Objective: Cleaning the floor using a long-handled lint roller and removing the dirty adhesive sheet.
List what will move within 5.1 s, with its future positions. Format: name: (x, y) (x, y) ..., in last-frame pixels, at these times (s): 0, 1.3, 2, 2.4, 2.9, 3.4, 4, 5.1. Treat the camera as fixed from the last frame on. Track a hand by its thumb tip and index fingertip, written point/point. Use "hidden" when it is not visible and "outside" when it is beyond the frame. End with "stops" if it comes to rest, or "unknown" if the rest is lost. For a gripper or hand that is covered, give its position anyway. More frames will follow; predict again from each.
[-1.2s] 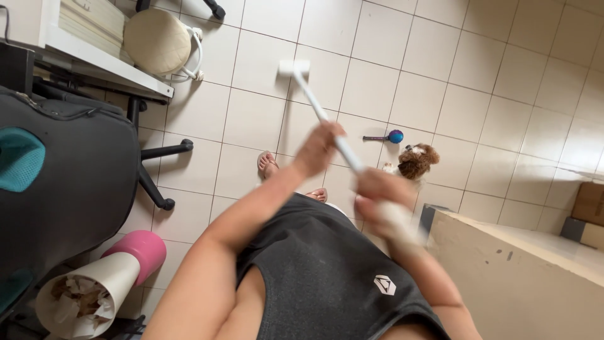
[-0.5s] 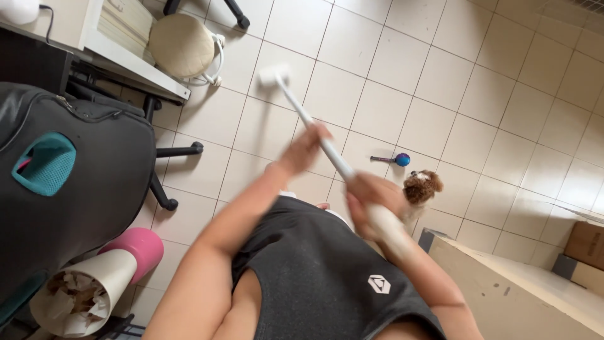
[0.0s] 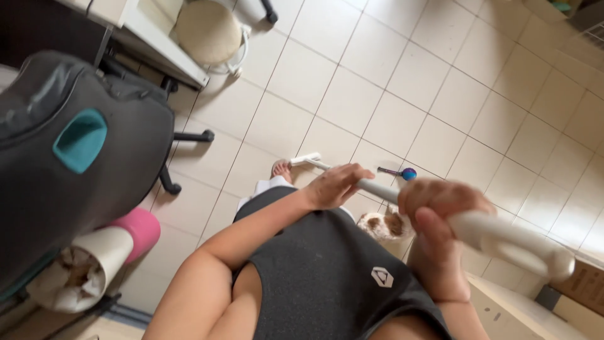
white long-handled lint roller: (376, 189) (322, 192) (384, 140) (306, 93) (358, 113) (316, 113) (311, 148) (247, 138)
round cream rolling stool: (210, 34) (210, 34) (210, 34) (210, 34) (238, 74) (223, 112) (209, 137) (209, 137)
left hand: (364, 186)/(372, 177) (327, 168)/(329, 161) (371, 117)/(377, 109) (289, 84)/(296, 80) (339, 99)/(337, 95) (308, 106)/(304, 98) (311, 140)/(305, 134) (260, 130)/(256, 113)
right hand: (425, 207)/(438, 229) (319, 282)/(350, 280) (425, 223)/(441, 222) (352, 140)/(356, 142) (440, 162)/(442, 164) (352, 147)/(362, 137) (329, 204)/(339, 193) (231, 222)/(252, 206)

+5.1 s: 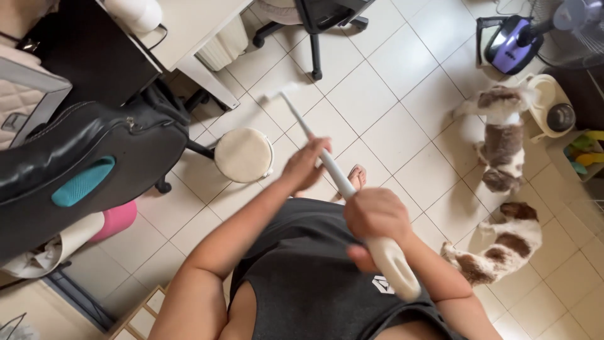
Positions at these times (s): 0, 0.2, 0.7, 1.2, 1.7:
white long-handled lint roller: (331, 167) (326, 154) (324, 157) (366, 197) (342, 129)
left hand: (323, 160)/(326, 145) (324, 143)/(326, 135) (323, 152)/(328, 140) (360, 193)/(362, 184) (334, 127)/(336, 118)
right hand: (346, 245)/(361, 233) (330, 212)/(343, 207) (322, 213)/(331, 210) (388, 279)/(396, 269) (371, 166)/(371, 169)

